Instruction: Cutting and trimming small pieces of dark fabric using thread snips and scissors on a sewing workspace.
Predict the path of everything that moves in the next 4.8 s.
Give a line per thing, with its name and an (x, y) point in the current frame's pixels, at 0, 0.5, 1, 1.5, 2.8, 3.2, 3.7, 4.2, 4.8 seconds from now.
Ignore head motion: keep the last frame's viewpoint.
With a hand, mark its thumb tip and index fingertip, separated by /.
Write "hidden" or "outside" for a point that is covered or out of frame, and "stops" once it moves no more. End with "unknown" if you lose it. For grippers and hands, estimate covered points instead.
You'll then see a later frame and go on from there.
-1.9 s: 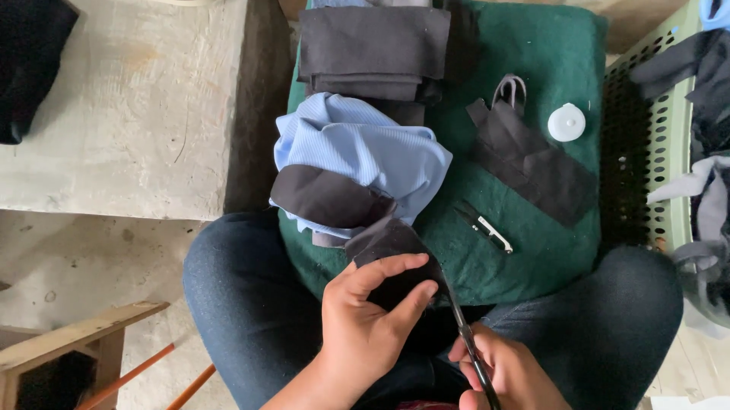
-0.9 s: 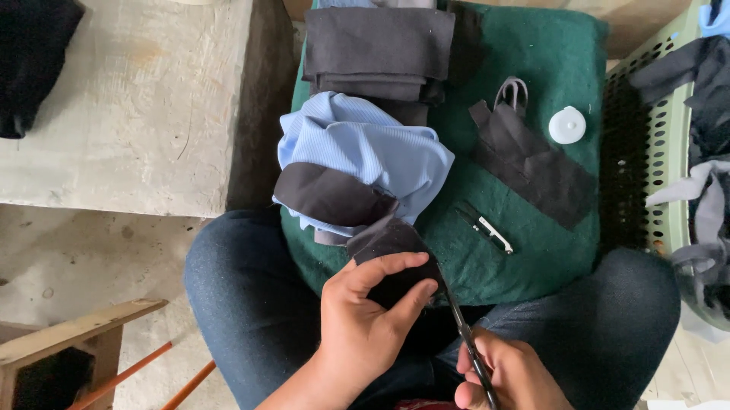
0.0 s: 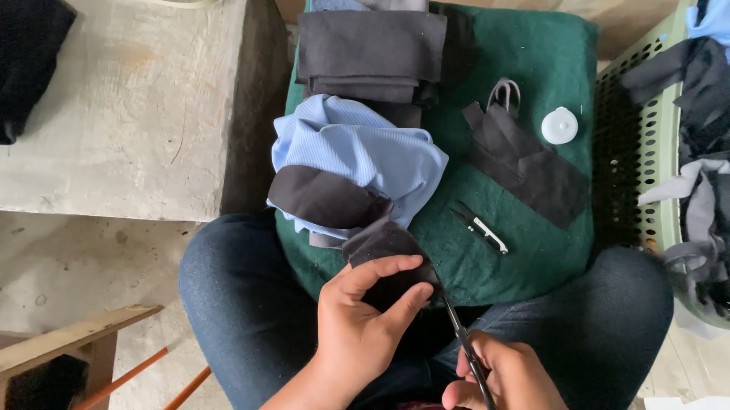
black-handled scissors: (462, 335) (467, 339) (464, 338) (464, 338) (530, 294) (535, 298) (476, 347) (467, 340) (467, 340)
dark fabric strip being trimmed: (392, 269) (395, 271) (402, 280) (404, 284) (402, 285) (402, 287) (398, 276) stops
left hand: (430, 287)/(418, 262) (432, 289)/(421, 266) (432, 297)/(419, 250) (438, 303)/(422, 252) (430, 299)/(412, 258) (432, 301)/(412, 258) (427, 292)/(406, 247) stops
right hand: (432, 379)/(462, 375) (455, 392)/(460, 375) (447, 371)/(454, 374) (445, 387)/(458, 376) (454, 311)/(471, 308) (456, 310)/(472, 311) (464, 348)/(459, 362) (474, 390)/(455, 364) (450, 379)/(464, 379)

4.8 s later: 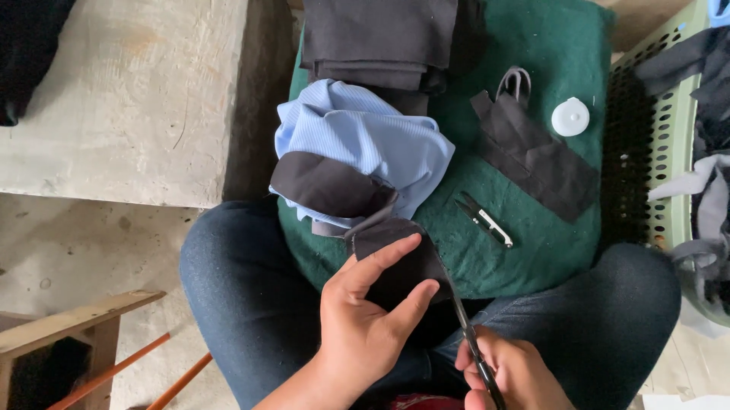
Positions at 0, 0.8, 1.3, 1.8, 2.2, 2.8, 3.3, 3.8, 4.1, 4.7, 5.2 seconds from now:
black-handled scissors: (469, 334) (469, 335) (468, 332) (468, 334) (470, 338) (472, 337) (471, 338) (473, 340) stops
dark fabric strip being trimmed: (401, 270) (398, 271) (399, 270) (401, 273) (407, 275) (406, 276) (406, 277) (405, 275) (407, 277) (413, 283) (410, 282)
left hand: (433, 283)/(415, 240) (430, 285)/(412, 239) (430, 284)/(412, 239) (433, 286)/(418, 244) (435, 292)/(421, 244) (436, 292)/(422, 246) (435, 292)/(420, 247) (435, 290)/(418, 245) (439, 292)/(422, 246) stops
right hand: (451, 373)/(464, 373) (440, 370)/(467, 376) (453, 375)/(465, 374) (452, 373)/(455, 369) (459, 378)/(461, 370) (455, 378)/(462, 372) (466, 386)/(464, 372) (464, 377)/(462, 374) (462, 373)/(461, 369) (476, 393)/(462, 362) (458, 386)/(468, 374)

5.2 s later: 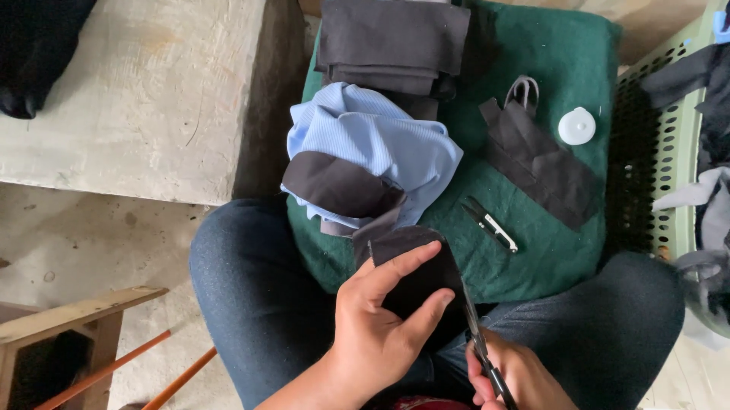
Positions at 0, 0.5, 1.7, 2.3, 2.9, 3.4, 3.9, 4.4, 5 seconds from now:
black-handled scissors: (480, 345) (480, 343) (477, 340) (483, 344) (485, 347) (479, 348) (474, 337) (471, 334) (470, 331)
dark fabric strip being trimmed: (420, 280) (419, 278) (413, 273) (415, 269) (408, 269) (415, 274) stops
left hand: (449, 292)/(434, 246) (448, 290)/(433, 245) (446, 286)/(431, 241) (445, 286)/(430, 239) (437, 284)/(422, 238) (444, 290)/(432, 243) (449, 296)/(436, 248) (448, 295)/(433, 247) (445, 293)/(430, 245)
right hand: (462, 388)/(472, 376) (459, 369)/(472, 380) (451, 377)/(473, 380) (482, 352)/(472, 373) (481, 380)/(478, 386) (481, 374)/(482, 383) (466, 369)/(461, 370) (466, 372)/(460, 370) (453, 368)/(463, 375)

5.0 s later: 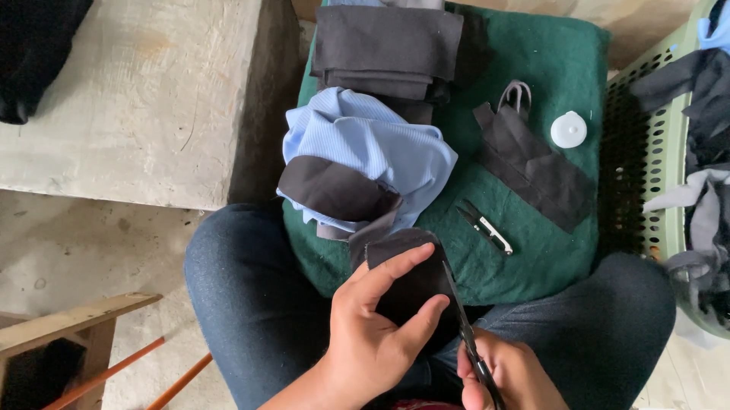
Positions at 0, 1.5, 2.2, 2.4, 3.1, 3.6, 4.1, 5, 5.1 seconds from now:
left hand: (444, 297)/(428, 249) (440, 298)/(423, 250) (439, 298)/(421, 248) (439, 299)/(422, 251) (442, 306)/(424, 255) (447, 318)/(425, 252) stops
right hand: (452, 371)/(462, 378) (437, 358)/(465, 381) (440, 361)/(466, 377) (443, 364)/(469, 376) (465, 376)/(459, 375) (467, 371)/(458, 374) (462, 372)/(458, 369) (459, 354)/(458, 369) (463, 350)/(458, 369)

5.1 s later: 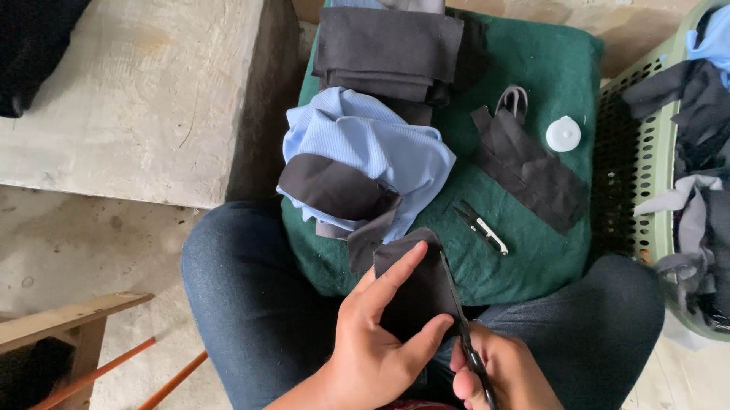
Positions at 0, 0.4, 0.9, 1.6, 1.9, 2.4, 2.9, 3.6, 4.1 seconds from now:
black-handled scissors: (464, 329) (465, 327) (464, 325) (525, 326) (537, 324) (532, 335) (541, 344) (537, 343) (510, 336)
left hand: (448, 316)/(420, 247) (449, 315)/(419, 244) (448, 314)/(417, 243) (448, 317)/(415, 243) (451, 320)/(422, 251) (426, 295)/(415, 248) (422, 286)/(416, 264) (441, 305)/(430, 262) (442, 303)/(427, 257)
right hand: (460, 349)/(455, 368) (442, 354)/(458, 369) (446, 351)/(453, 364) (476, 345)/(476, 358) (467, 333)/(479, 328) (464, 351)/(477, 340) (492, 340)/(477, 364) (492, 346)/(474, 368) (514, 347)/(477, 352)

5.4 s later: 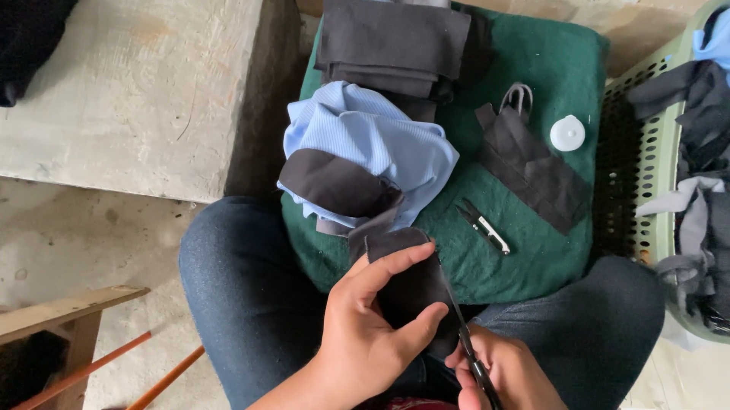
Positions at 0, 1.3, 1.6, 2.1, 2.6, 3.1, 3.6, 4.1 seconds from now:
black-handled scissors: (465, 336) (462, 332) (461, 330) (461, 330) (460, 329) (467, 336) (474, 331) (534, 320)
left hand: (442, 305)/(430, 249) (438, 305)/(424, 242) (438, 304)/(421, 242) (436, 303)/(420, 243) (435, 303)/(418, 240) (441, 306)/(425, 243) (437, 307)/(422, 243) (430, 296)/(409, 235)
right hand: (467, 376)/(454, 368) (462, 366)/(454, 371) (462, 368)/(459, 370) (453, 368)/(458, 372) (439, 365)/(461, 370) (453, 367)/(450, 368) (484, 370)/(453, 354) (460, 342)/(476, 326)

